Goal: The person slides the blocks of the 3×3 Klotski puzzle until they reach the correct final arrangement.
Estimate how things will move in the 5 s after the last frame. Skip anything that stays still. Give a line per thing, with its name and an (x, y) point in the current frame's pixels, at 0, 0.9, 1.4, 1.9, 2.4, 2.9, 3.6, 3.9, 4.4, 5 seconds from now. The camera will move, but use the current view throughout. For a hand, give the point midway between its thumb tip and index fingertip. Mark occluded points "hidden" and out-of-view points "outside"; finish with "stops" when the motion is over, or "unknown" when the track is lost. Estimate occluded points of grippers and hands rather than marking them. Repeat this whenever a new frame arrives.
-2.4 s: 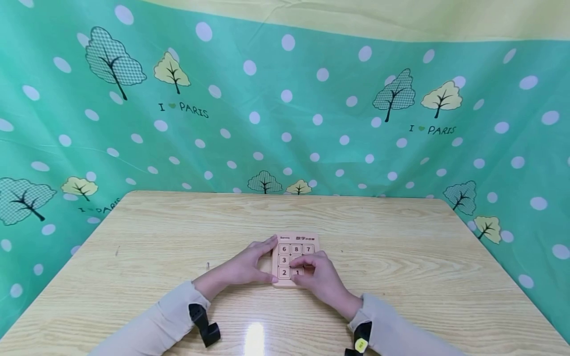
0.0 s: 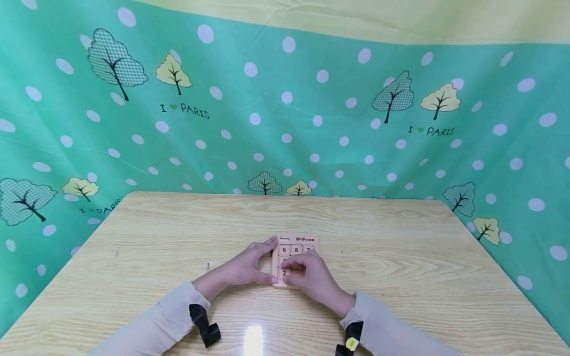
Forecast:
wooden number tile 2: (284, 273) (284, 273) (291, 273) (298, 273) stops
wooden number tile 3: (284, 260) (284, 260) (284, 260) (284, 260) (284, 260) (284, 261) (284, 268) (284, 271) stops
right hand: (280, 276) (274, 276) (281, 276) (289, 277) (288, 267) (285, 263) (285, 270) (285, 274) (286, 273) (287, 255)

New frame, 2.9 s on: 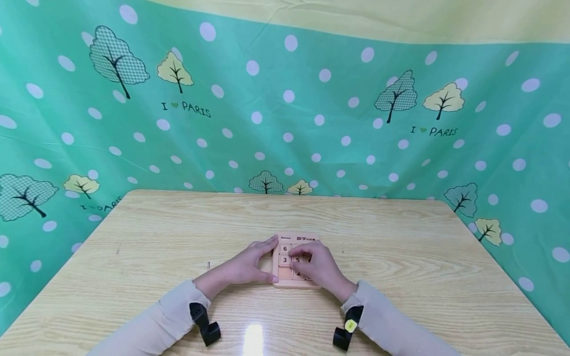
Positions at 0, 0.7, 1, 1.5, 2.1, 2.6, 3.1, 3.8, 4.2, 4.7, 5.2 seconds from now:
wooden number tile 3: (285, 260) (285, 267) (285, 271) stops
wooden number tile 6: (285, 248) (285, 248) (285, 248) (285, 248) (285, 248) (285, 249) (285, 249) (285, 257) stops
right hand: (286, 262) (286, 270) (286, 274) (286, 273) (288, 255) (286, 250) (285, 251) (286, 258) (286, 262) (288, 262) (297, 257)

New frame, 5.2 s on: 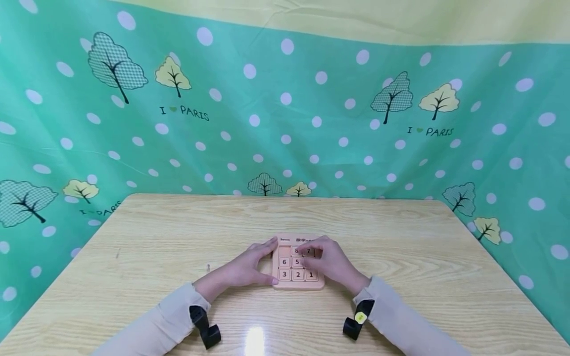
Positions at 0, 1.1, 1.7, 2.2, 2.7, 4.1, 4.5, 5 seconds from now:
wooden number tile 8: (297, 250) (296, 251) (293, 251) (287, 251) stops
wooden number tile 7: (308, 250) (308, 250) hidden hidden hidden (308, 251) (300, 251) (297, 251)
right hand: (296, 258) (298, 252) (295, 252) (288, 253) (285, 253) (310, 252) (303, 253) (298, 253)

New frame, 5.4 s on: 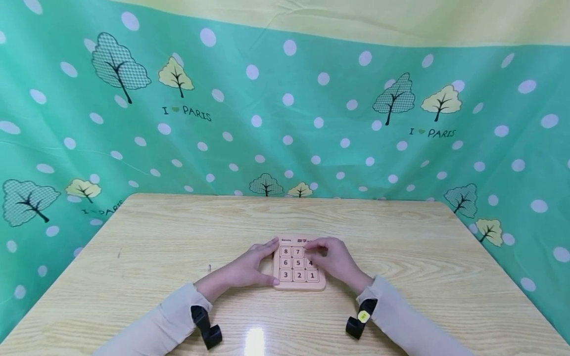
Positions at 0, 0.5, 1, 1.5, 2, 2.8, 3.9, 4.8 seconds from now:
wooden number tile 4: (311, 263) (311, 263) (310, 263) (311, 263) (311, 263) (311, 262) (310, 253) (309, 251)
right hand: (302, 255) (310, 263) (310, 264) (310, 264) (310, 263) (310, 263) (308, 255) (309, 254)

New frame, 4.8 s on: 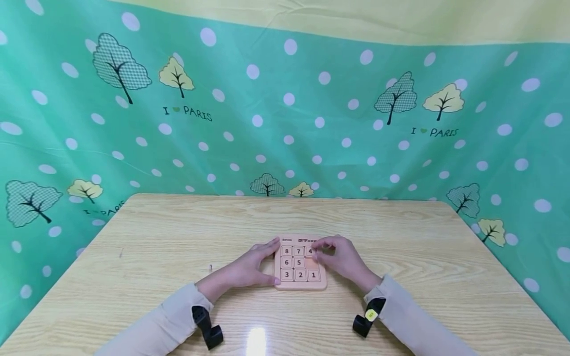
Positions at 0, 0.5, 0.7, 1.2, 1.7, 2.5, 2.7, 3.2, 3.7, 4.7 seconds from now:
wooden number tile 1: (313, 275) (313, 275) (314, 274) (313, 275) (313, 272) (311, 263) (311, 263) (312, 263) hidden hidden
right hand: (310, 255) (313, 270) (313, 273) (313, 278) (313, 275) (312, 265) (311, 265) (301, 272) (292, 277) (290, 279)

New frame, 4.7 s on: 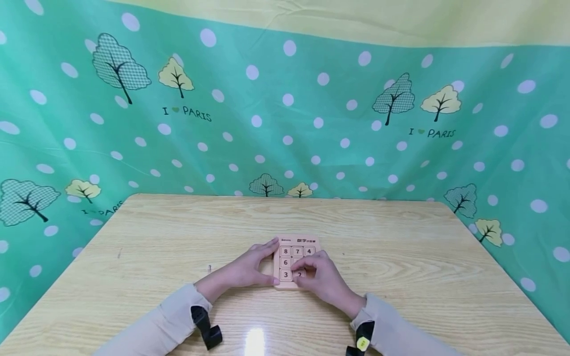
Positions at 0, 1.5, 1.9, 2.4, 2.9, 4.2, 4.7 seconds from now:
wooden number tile 2: (300, 275) (312, 274) (312, 274) (312, 274) (312, 274) (312, 274) hidden
wooden number tile 3: (286, 275) (286, 275) (286, 275) (286, 273) (286, 273) (298, 274) (298, 275)
right hand: (289, 279) (293, 277) (281, 278) (276, 277) (275, 276) (288, 275) (287, 263)

